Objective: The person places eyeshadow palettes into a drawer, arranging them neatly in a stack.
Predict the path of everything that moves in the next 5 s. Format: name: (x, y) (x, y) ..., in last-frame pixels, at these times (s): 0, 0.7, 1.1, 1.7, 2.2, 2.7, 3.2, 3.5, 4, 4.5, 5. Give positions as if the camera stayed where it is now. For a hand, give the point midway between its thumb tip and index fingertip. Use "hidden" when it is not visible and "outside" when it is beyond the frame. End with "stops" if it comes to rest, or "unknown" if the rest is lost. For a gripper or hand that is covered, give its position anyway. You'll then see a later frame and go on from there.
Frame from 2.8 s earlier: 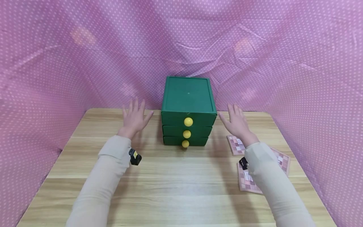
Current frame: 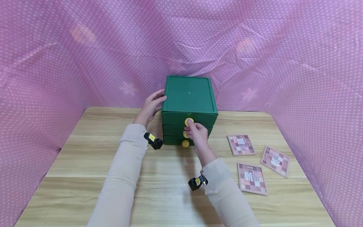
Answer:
green drawer with yellow knob: (189, 119) (190, 123) (191, 125) (191, 129) (191, 132) (193, 136) (192, 137) (192, 138) stops
right hand: (185, 122) (186, 131) (187, 137) (188, 143) (188, 148) (190, 156) (190, 160) (189, 161) (189, 163) (190, 165) (190, 167)

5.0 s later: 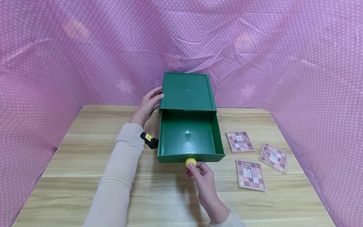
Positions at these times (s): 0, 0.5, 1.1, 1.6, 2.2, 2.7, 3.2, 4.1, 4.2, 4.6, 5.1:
pink eyeshadow palette: (250, 175) (250, 175) (250, 175) (250, 175) (250, 175) (248, 174) (247, 173) (247, 167) (247, 165) (248, 155) (247, 141)
right hand: (187, 163) (190, 168) (212, 164) (240, 166) (252, 180) (248, 183) (247, 184) (249, 177) (249, 175) (252, 164) (253, 150)

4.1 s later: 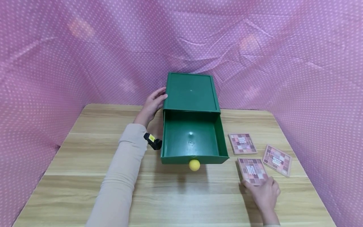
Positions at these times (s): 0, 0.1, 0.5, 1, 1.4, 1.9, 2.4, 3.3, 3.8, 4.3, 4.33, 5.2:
pink eyeshadow palette: (253, 172) (253, 170) (254, 160) (254, 146) (254, 137) (254, 123) (243, 118) (208, 128) (192, 135) (185, 142) (185, 143) (181, 145)
right hand: (254, 180) (254, 178) (257, 168) (258, 154) (260, 144) (261, 129) (251, 123) (217, 132) (200, 135) (192, 140) (192, 140) (189, 144)

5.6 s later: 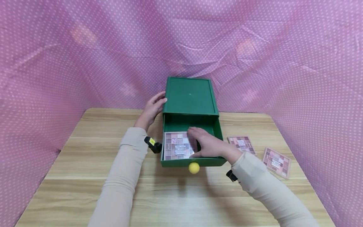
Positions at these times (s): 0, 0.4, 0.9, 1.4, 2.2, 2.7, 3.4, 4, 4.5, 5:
pink eyeshadow palette: (242, 146) (242, 146) (242, 146) (242, 146) (242, 146) (242, 146) (240, 146) (239, 144) (240, 133) (240, 117)
right hand: (186, 143) (188, 137) (212, 112) (245, 107) (246, 139) (241, 150) (241, 151) (242, 148) (243, 139) (241, 125)

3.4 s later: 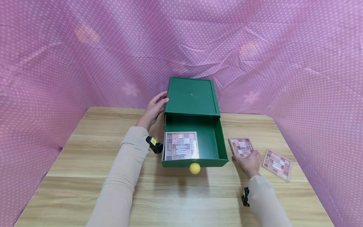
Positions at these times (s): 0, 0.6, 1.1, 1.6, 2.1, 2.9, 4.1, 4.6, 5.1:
pink eyeshadow palette: (242, 148) (241, 146) (242, 135) (243, 119) (237, 109) (204, 124) (184, 142) (181, 145) (182, 144)
right hand: (242, 153) (243, 149) (245, 141) (243, 127) (238, 118) (214, 129) (192, 141) (189, 145) (189, 144)

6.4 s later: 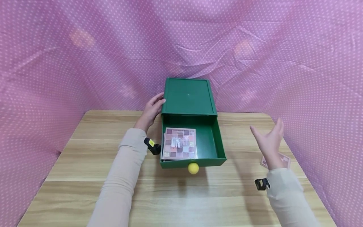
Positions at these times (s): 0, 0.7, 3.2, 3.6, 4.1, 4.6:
pink eyeshadow palette: (275, 162) (275, 162) (264, 145) (256, 134) (252, 118) (242, 109)
right hand: (263, 122) (274, 150) (261, 148) (255, 140) (251, 125) (243, 117)

